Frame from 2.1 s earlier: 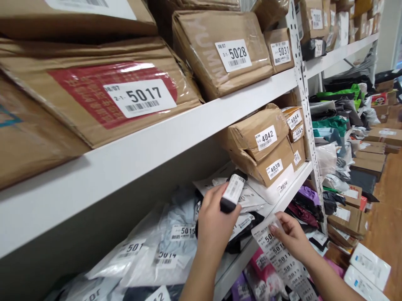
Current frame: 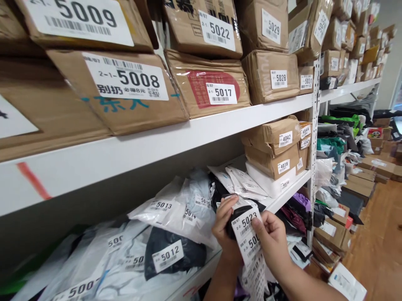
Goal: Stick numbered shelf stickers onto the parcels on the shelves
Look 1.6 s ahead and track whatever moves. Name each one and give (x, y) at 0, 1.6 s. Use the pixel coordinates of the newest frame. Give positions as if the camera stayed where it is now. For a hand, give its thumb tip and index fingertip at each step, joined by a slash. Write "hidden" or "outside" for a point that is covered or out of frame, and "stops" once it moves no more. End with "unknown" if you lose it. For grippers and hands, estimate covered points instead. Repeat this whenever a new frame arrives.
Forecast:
small black parcel: (242, 216) (248, 202)
strip of numbered stickers: (252, 249) (264, 241)
white sticker numbered 5023: (246, 221) (248, 205)
left hand: (236, 216)/(233, 209) (256, 213)/(252, 220)
right hand: (253, 219)/(259, 233) (257, 220)/(268, 229)

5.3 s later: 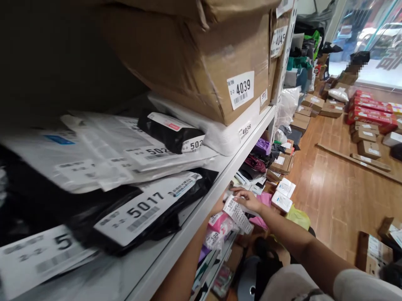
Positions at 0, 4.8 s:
strip of numbered stickers: (238, 214) (232, 204)
left hand: (229, 199)/(234, 186) (219, 197)/(220, 191)
right hand: (231, 200)/(237, 201) (228, 198)/(229, 200)

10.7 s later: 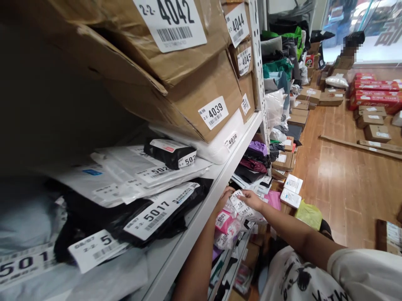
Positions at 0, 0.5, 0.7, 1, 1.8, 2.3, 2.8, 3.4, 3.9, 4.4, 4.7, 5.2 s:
strip of numbered stickers: (245, 208) (243, 212) (244, 210) (244, 210) (263, 211) (249, 198) (255, 201) (259, 193) (257, 190) (270, 206) (268, 177) (268, 173)
right hand: (235, 197)/(237, 200) (232, 188)/(237, 194) (234, 189)/(237, 195) (231, 188)/(235, 193) (257, 202)/(262, 205) (242, 185)/(248, 191) (249, 191)/(257, 198) (251, 176)/(252, 180) (248, 179)/(255, 184) (261, 194)/(263, 198) (267, 174)/(269, 176) (262, 164)/(262, 169)

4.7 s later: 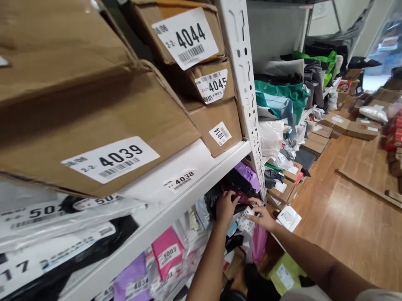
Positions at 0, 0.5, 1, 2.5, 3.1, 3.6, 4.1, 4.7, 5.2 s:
strip of numbered stickers: (247, 221) (249, 214) (245, 218) (249, 223) (269, 220) (251, 206) (254, 214) (260, 213) (274, 214)
left hand: (237, 196)/(236, 195) (237, 201)/(235, 203) unknown
right hand: (246, 217)/(250, 218) (245, 201)/(245, 204) (238, 198)/(242, 205) (241, 202)/(248, 209) (267, 207)/(265, 211) (244, 190)/(250, 197) (249, 196)/(254, 204) (261, 203)/(266, 214) (272, 210)/(271, 210)

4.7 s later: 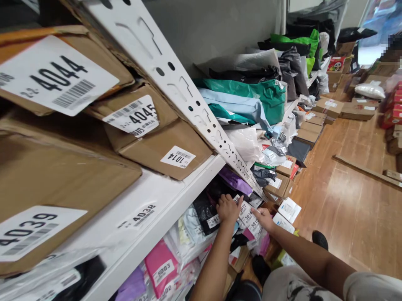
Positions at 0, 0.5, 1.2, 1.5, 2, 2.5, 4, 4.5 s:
strip of numbered stickers: (251, 221) (263, 221) (234, 202) (232, 200) (232, 199) (234, 201) hidden (313, 230)
left hand: (239, 195)/(229, 198) (237, 186)/(236, 187) (223, 192)/(228, 194) (225, 192)/(226, 195) (224, 191)/(224, 194) (225, 190)/(225, 193) (242, 250)/(244, 240) (236, 274)/(237, 264)
right hand: (250, 210)/(257, 220) (260, 218)/(261, 217) (235, 195)/(231, 201) (233, 192)/(230, 202) (233, 190)/(232, 201) (235, 191)/(235, 203) unknown

